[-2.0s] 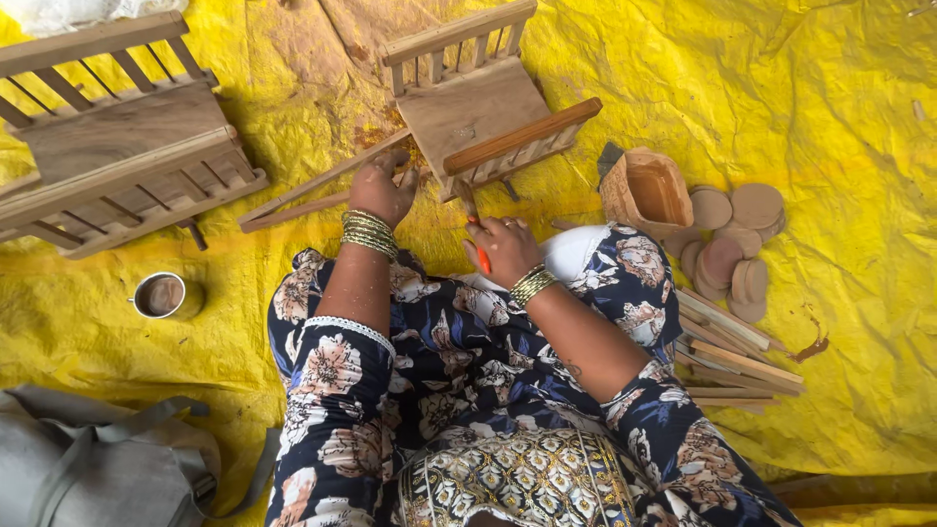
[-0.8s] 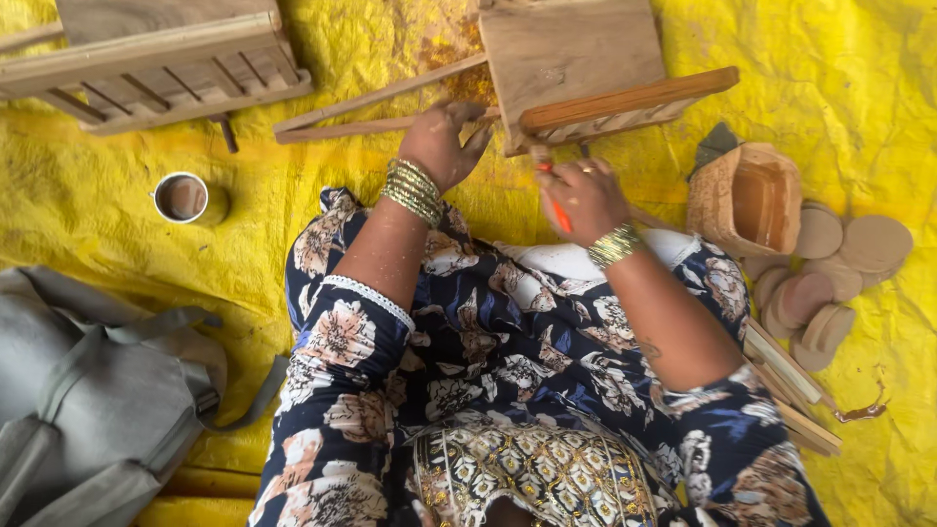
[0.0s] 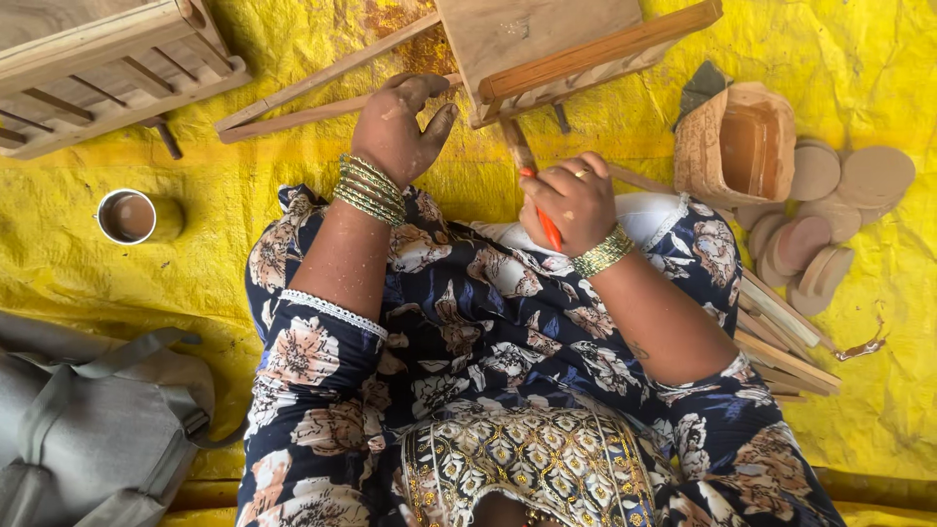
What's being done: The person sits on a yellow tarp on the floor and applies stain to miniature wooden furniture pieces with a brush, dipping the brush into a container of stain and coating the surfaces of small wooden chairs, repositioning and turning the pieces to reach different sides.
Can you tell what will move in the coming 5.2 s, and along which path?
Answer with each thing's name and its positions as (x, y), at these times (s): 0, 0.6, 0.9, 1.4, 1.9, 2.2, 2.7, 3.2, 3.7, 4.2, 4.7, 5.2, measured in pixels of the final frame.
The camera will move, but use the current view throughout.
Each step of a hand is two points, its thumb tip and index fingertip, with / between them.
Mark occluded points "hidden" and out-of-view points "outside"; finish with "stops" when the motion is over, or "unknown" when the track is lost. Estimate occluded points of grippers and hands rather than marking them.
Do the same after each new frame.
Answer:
orange-handled paintbrush: (530, 179) (532, 173) (520, 159) (501, 168) (486, 178) (542, 151) (494, 168) (490, 172) (489, 168) (487, 160) (479, 167) (475, 166)
right hand: (531, 196)/(524, 185) (534, 186)/(528, 176) (516, 165)/(511, 151) (507, 181)/(499, 169) (493, 196)/(487, 184) (538, 155)/(537, 153) (500, 183)/(486, 159) (492, 184)/(483, 163) (483, 181)/(484, 151) (490, 174)/(481, 154) (479, 188)/(467, 177) (480, 182)/(466, 171)

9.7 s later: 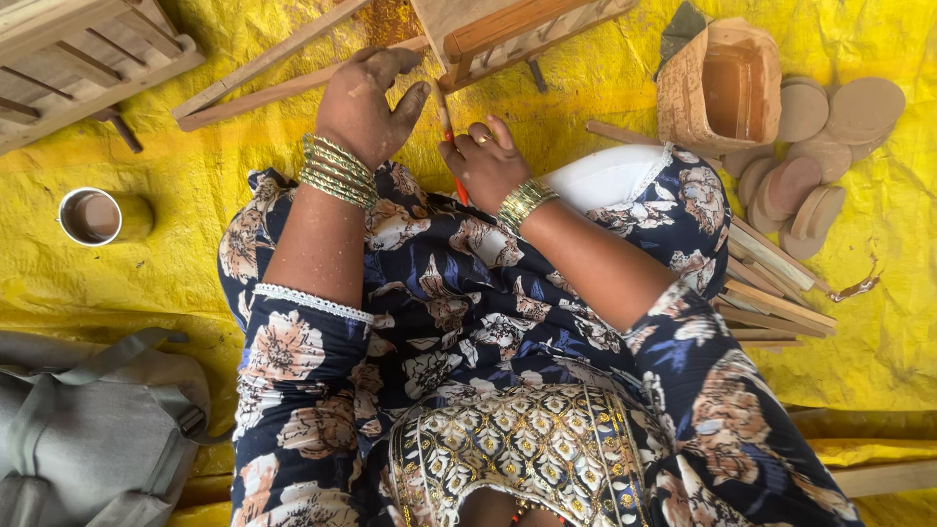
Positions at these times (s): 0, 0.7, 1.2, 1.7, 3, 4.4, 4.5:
orange-handled paintbrush: (451, 143) (452, 136) (454, 129) (479, 125) (481, 122) (503, 109) (495, 112)
left hand: (424, 89)/(416, 57) (424, 89)/(415, 61) (424, 91)/(416, 61) (422, 90)/(414, 61) (409, 97)/(398, 71) (408, 106)/(399, 81) (409, 110)/(402, 84)
right hand: (463, 160)/(449, 144) (463, 154)/(447, 132) (466, 157)/(454, 132) (486, 147)/(473, 122) (486, 139)/(479, 116) (498, 117)/(500, 101) (490, 121)/(492, 100)

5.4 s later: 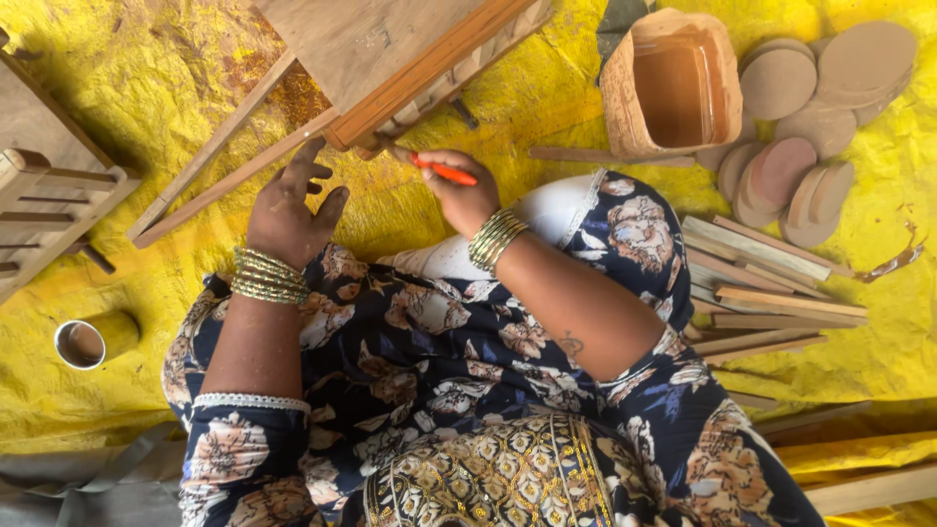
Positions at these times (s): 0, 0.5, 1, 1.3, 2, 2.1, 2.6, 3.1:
orange-handled paintbrush: (427, 165) (420, 171) (412, 181) (431, 177) (427, 170) (426, 178) (419, 168) (414, 162)
left hand: (346, 195)/(318, 136) (342, 201)/(325, 148) (333, 202)/(321, 158) (339, 205)/(322, 154) (345, 204)/(326, 148) (344, 204)/(324, 146) (350, 200)/(328, 140) (358, 190)/(335, 127)
right hand: (424, 171)/(422, 158) (413, 182)/(414, 168) (404, 193)/(405, 181) (431, 193)/(430, 183) (426, 178)/(420, 178) (430, 175)/(423, 178) (418, 175)/(416, 169) (409, 170)/(407, 158)

